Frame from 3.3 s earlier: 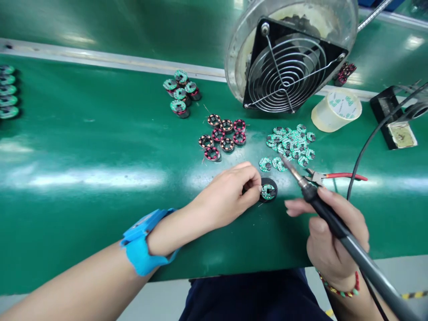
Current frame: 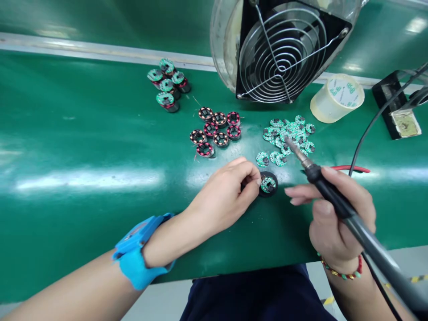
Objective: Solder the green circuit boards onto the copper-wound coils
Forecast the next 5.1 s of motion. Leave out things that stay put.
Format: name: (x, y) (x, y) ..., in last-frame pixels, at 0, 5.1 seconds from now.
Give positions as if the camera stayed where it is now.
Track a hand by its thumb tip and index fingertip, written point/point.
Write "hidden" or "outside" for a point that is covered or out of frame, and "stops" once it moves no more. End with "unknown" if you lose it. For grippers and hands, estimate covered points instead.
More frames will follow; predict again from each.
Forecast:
left hand: (253, 179)/(255, 190) (189, 166)/(192, 151)

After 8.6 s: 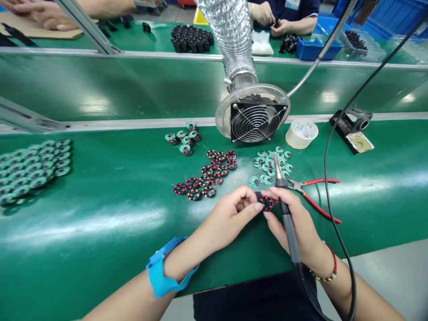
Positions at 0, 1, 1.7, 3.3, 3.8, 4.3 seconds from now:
soldering iron: (286, 210) (285, 220) (279, 217) (290, 209) hidden hidden
copper-wound coil: (267, 203) (260, 213) (261, 210) (263, 209) (258, 203) (257, 204)
left hand: (261, 201)/(255, 208) (254, 200)/(247, 211) (267, 202)/(263, 206) (274, 197)/(269, 182) (262, 206)/(266, 192) (266, 208)/(264, 198)
right hand: (269, 211)/(268, 191) (269, 221)/(262, 202) (260, 216)/(259, 196) (273, 208)/(269, 191) (251, 191)/(251, 174) unknown

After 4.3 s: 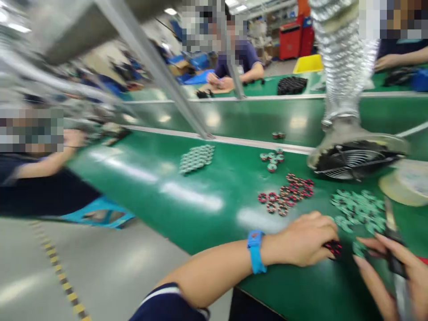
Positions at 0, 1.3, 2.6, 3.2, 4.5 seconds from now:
soldering iron: hidden (366, 263) (355, 262) outside (426, 309)
left hand: (341, 260)/(338, 245) (322, 238)/(324, 246) (329, 239)/(329, 247) (324, 238)/(323, 244) (326, 239)/(324, 244)

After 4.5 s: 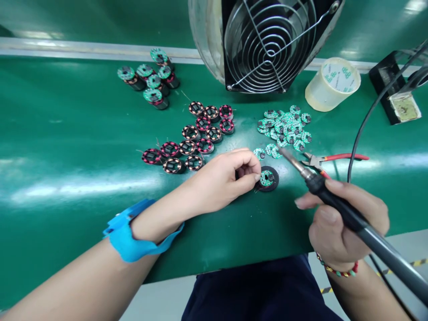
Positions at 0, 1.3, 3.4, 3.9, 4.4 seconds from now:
soldering iron: (346, 212) (289, 211) (340, 209) (286, 188) (286, 188)
left hand: (256, 175)/(255, 181) (262, 178)/(262, 186) (252, 177)/(253, 185) (249, 172)/(250, 179) (258, 179)/(259, 186)
right hand: (316, 210)/(325, 178) (276, 207)/(264, 179) (310, 201)/(326, 171) (270, 186)/(260, 167) (262, 187)/(263, 163)

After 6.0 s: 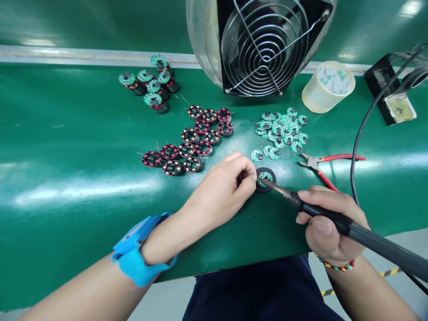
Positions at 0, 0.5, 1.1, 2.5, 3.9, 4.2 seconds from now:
soldering iron: (334, 212) (328, 203) (286, 191) (284, 194) (304, 225) (291, 214)
copper-wound coil: (265, 181) (265, 182) (264, 181) (266, 182) (272, 195) (268, 191)
round green circuit board: (265, 179) (265, 179) (265, 179) (266, 180) (274, 197) (268, 191)
left hand: (249, 175)/(252, 185) (250, 175)/(252, 185) (249, 177)/(252, 185) (251, 178)/(253, 184) (275, 187)/(280, 177) (270, 184)/(282, 180)

